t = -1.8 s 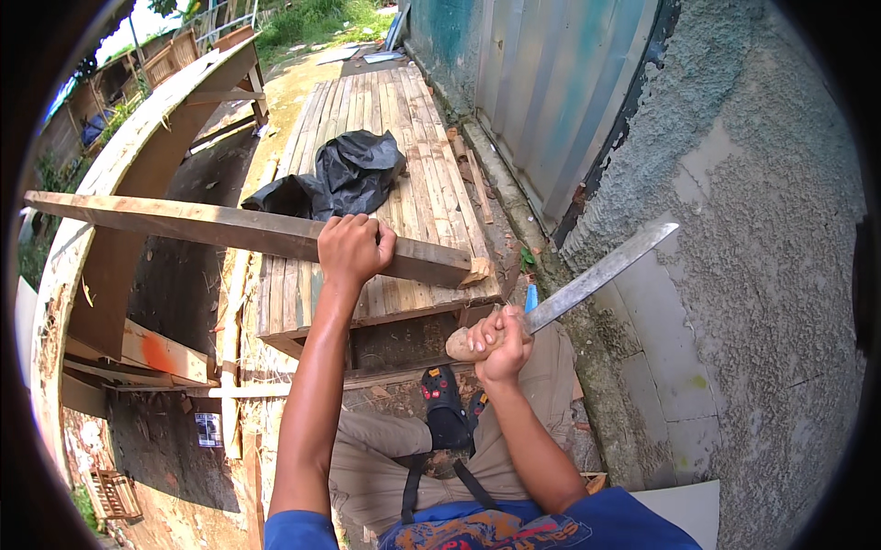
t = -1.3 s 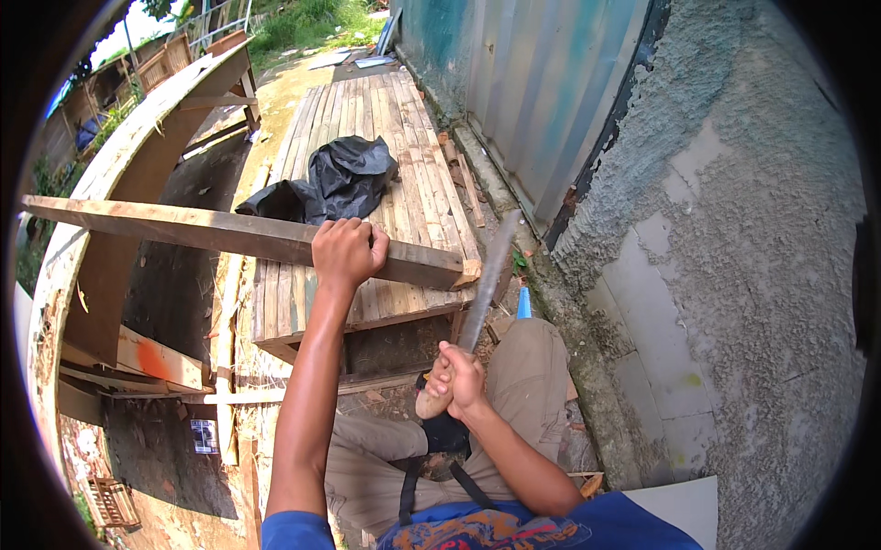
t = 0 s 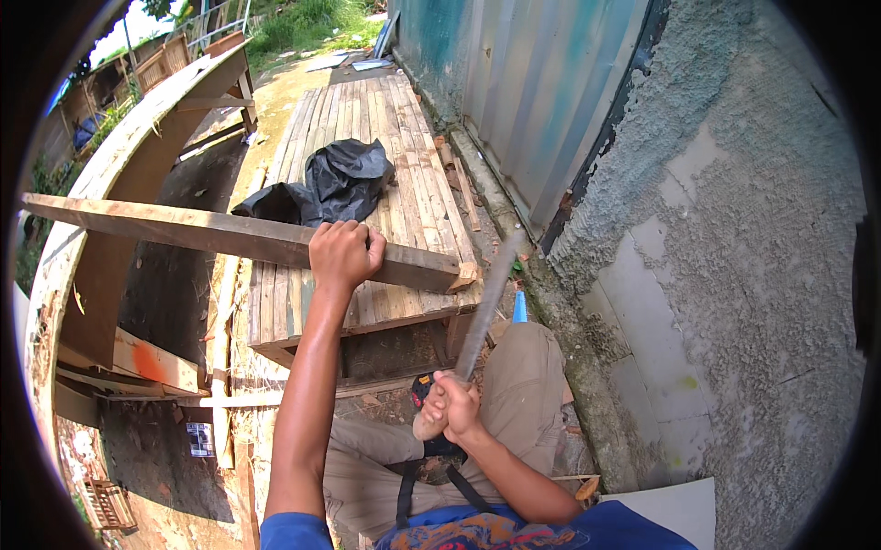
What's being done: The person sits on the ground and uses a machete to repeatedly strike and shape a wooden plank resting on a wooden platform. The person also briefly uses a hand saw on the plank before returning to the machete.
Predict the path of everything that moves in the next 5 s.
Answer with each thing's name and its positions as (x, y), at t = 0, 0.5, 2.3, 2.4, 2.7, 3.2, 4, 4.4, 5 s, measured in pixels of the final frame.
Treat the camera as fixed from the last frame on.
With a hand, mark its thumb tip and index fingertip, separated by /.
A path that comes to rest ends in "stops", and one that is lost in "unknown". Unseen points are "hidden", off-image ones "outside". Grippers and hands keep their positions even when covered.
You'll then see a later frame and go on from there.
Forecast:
machete with wooden handle: (475, 337) (452, 351) (443, 345) (444, 348) (541, 334) (542, 336) (499, 301) (456, 321) (490, 311)
right hand: (437, 373)/(441, 390) (425, 391)/(433, 409) (414, 381)/(423, 400) (416, 380)/(424, 400) (461, 360)/(458, 378) (459, 356)/(459, 377) (465, 330)/(461, 353) (435, 350)/(441, 373) (463, 335)/(456, 359)

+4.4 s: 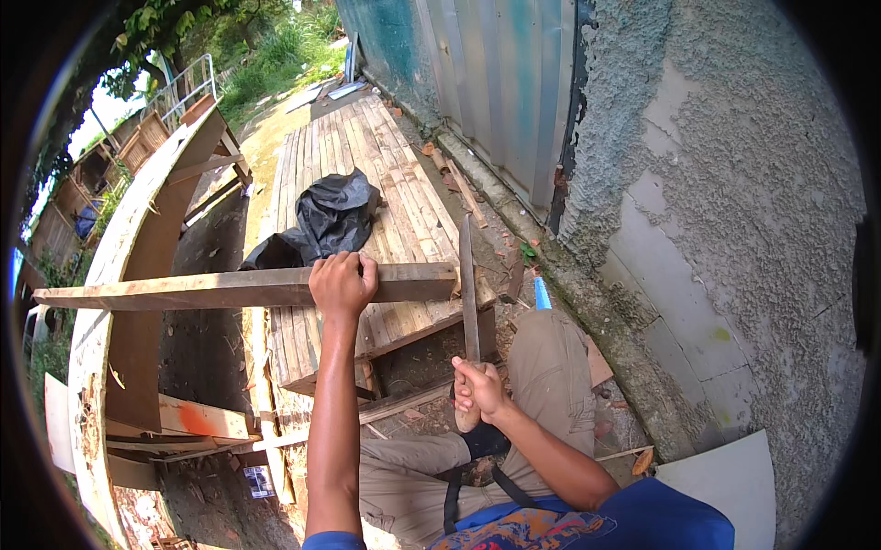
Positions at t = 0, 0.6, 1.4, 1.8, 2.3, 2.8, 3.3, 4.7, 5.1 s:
machete with wooden handle: (471, 323) (500, 307) (478, 324) (588, 302) (600, 302) (618, 298) (616, 295) (473, 327) (575, 287)
long wooden plank: (259, 287) (263, 289) (267, 284) (264, 287) (257, 286) (262, 287) (263, 286) (270, 286) (277, 282)
right hand: (456, 356)/(466, 377) (478, 336)/(477, 361) (463, 360)/(470, 378) (529, 316)/(519, 337) (542, 310)/(529, 330) (564, 310)/(554, 328) (558, 307)/(539, 331) (460, 361)/(467, 382) (510, 311)/(507, 330)

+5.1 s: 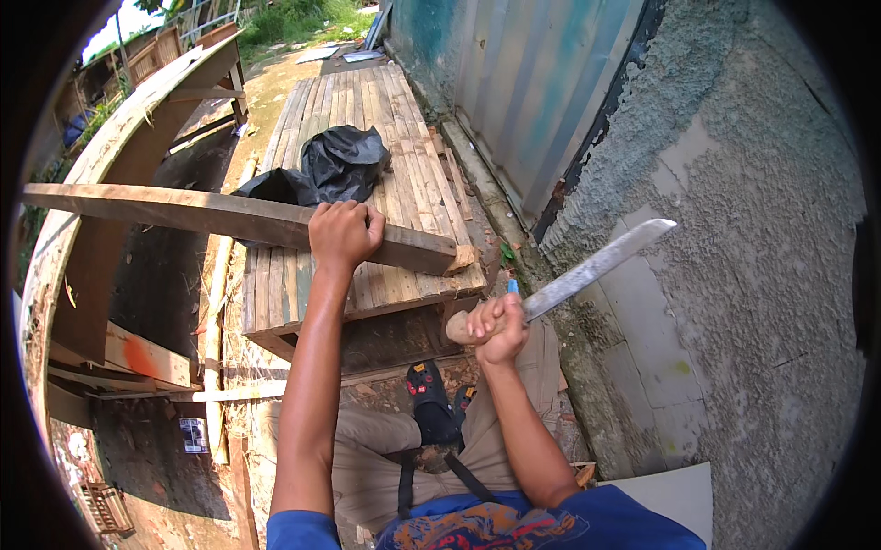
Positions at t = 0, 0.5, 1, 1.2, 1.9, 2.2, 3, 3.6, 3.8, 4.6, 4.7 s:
machete with wooden handle: (560, 289) (583, 287) (594, 284) (449, 318) (500, 297) (451, 305) (556, 287) (588, 301) (444, 306) (589, 292) (581, 316)
long wooden plank: (260, 221) (251, 224) (250, 223) stops
right hand: (494, 299)/(487, 318) (513, 294)/(506, 310) (544, 284)/(525, 304) (434, 347)/(437, 369) (474, 325)/(467, 351) (438, 338)/(442, 358) (510, 301)/(498, 322) (516, 301)/(504, 319) (422, 336)/(429, 358) (530, 297)/(513, 314) (501, 308)/(491, 321)

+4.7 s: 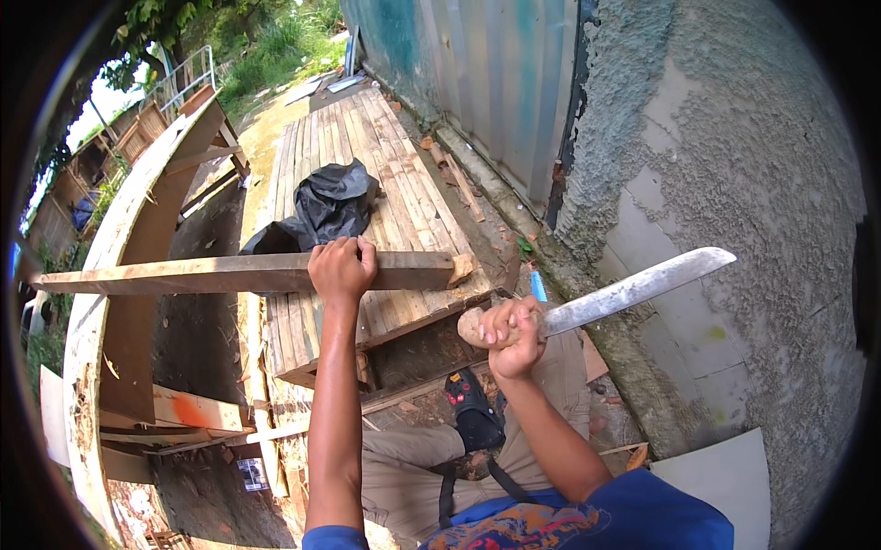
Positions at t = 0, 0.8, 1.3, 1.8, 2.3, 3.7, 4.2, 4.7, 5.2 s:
machete with wooden handle: (597, 304) (488, 279) (467, 283) (445, 272) (462, 273) (497, 283) (562, 275) (486, 298) (564, 328)
long wooden plank: (257, 272) (258, 273) (263, 272) (252, 274) (256, 271) (287, 267) (305, 267) (286, 258) (318, 264)
left hand: (361, 237)/(357, 253) (352, 240)/(347, 254) (345, 238)/(338, 250) (343, 239)/(334, 250) (349, 238)/(341, 251) (444, 262)/(424, 246) (431, 262)/(426, 247) (412, 228)/(394, 244) (410, 240)/(397, 248)
right hand: (513, 311)/(506, 325) (466, 313)/(463, 340) (449, 320)/(451, 350) (431, 325)/(435, 356) (439, 324)/(448, 352) (472, 319)/(481, 345) (542, 297)/(540, 327) (473, 333)/(475, 360) (554, 346)/(563, 355)

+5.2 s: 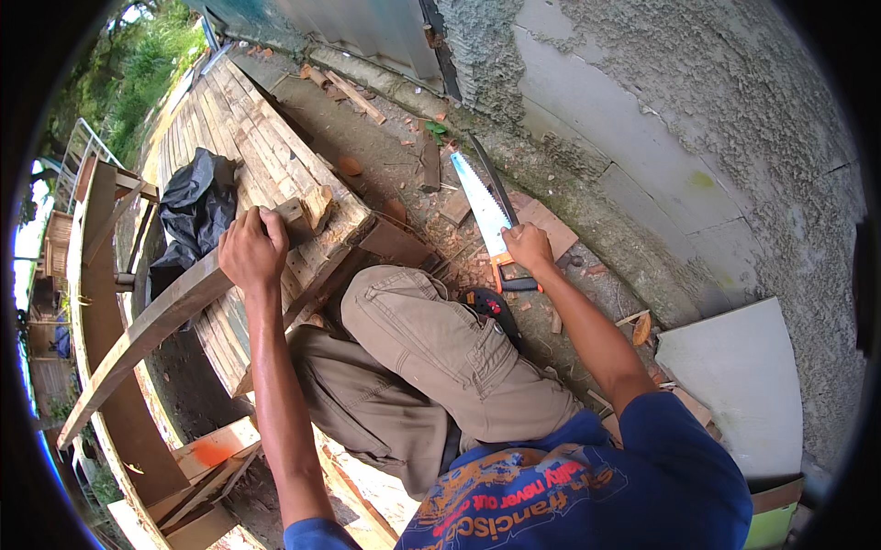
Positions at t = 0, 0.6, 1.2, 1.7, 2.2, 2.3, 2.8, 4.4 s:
machete with wooden handle: (505, 206) (470, 210) stops
long wooden plank: (190, 293) (176, 303) (173, 309) (168, 313) (167, 316) (168, 316) (168, 314) (177, 307)
hand saw with orange handle: (491, 225) (491, 232) (483, 192) (350, 254) (343, 268) (345, 275) (316, 219) (336, 259)
left hand: (261, 210)/(258, 222) (269, 208)/(263, 221) (307, 247)/(268, 219) (310, 245)/(271, 218) (310, 245)/(274, 215) (310, 246)/(273, 216) (310, 243)/(273, 214) (305, 250)/(267, 221)
right hand: (499, 232)/(515, 237) (500, 298)/(509, 279) (504, 244)/(499, 258) (382, 332)/(384, 347) (383, 347)/(393, 363) (389, 353)/(399, 366) (342, 259)/(357, 284) (372, 351)/(378, 351)

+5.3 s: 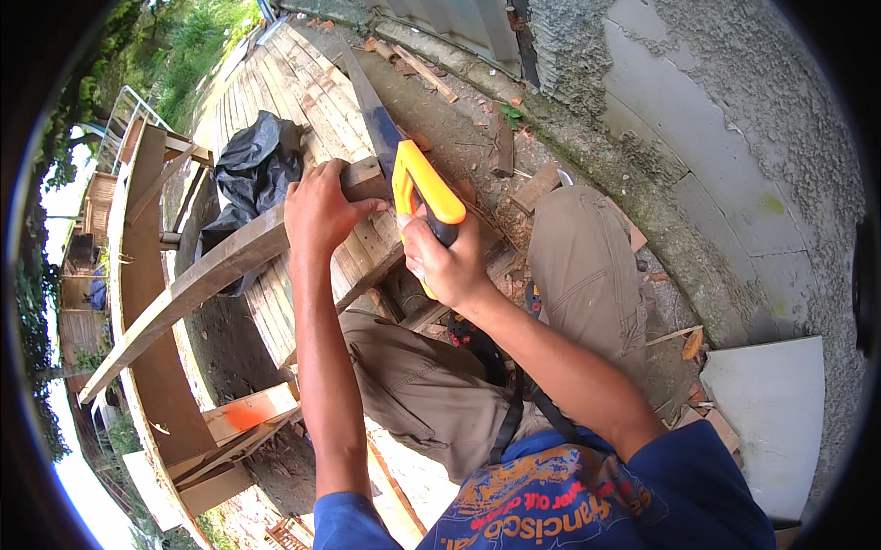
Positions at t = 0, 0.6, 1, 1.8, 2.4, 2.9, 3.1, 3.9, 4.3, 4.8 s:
long wooden plank: (233, 257) (236, 257) (242, 255) (226, 252) (215, 257) (212, 254) (215, 250) (216, 242) stops
hand saw with orange handle: (390, 151) (434, 237) (401, 177) (390, 164) (434, 182) (389, 173) (422, 245) (378, 126) stops
left hand: (380, 207)/(343, 173) (387, 214)/(349, 179) (385, 211)/(354, 179) (376, 202)/(341, 167) (368, 211)/(330, 178) (370, 201)/(329, 178) (367, 201)/(331, 177) (368, 194)/(335, 169) stops
right hand: (403, 232)/(410, 246) (477, 341)/(480, 352) (433, 247)/(451, 270) (404, 243)/(413, 265) (449, 270)/(456, 298) (399, 265)/(406, 287) (449, 335)/(452, 341) (390, 199)/(393, 216) (379, 186)/(386, 208) (374, 196)/(387, 218)

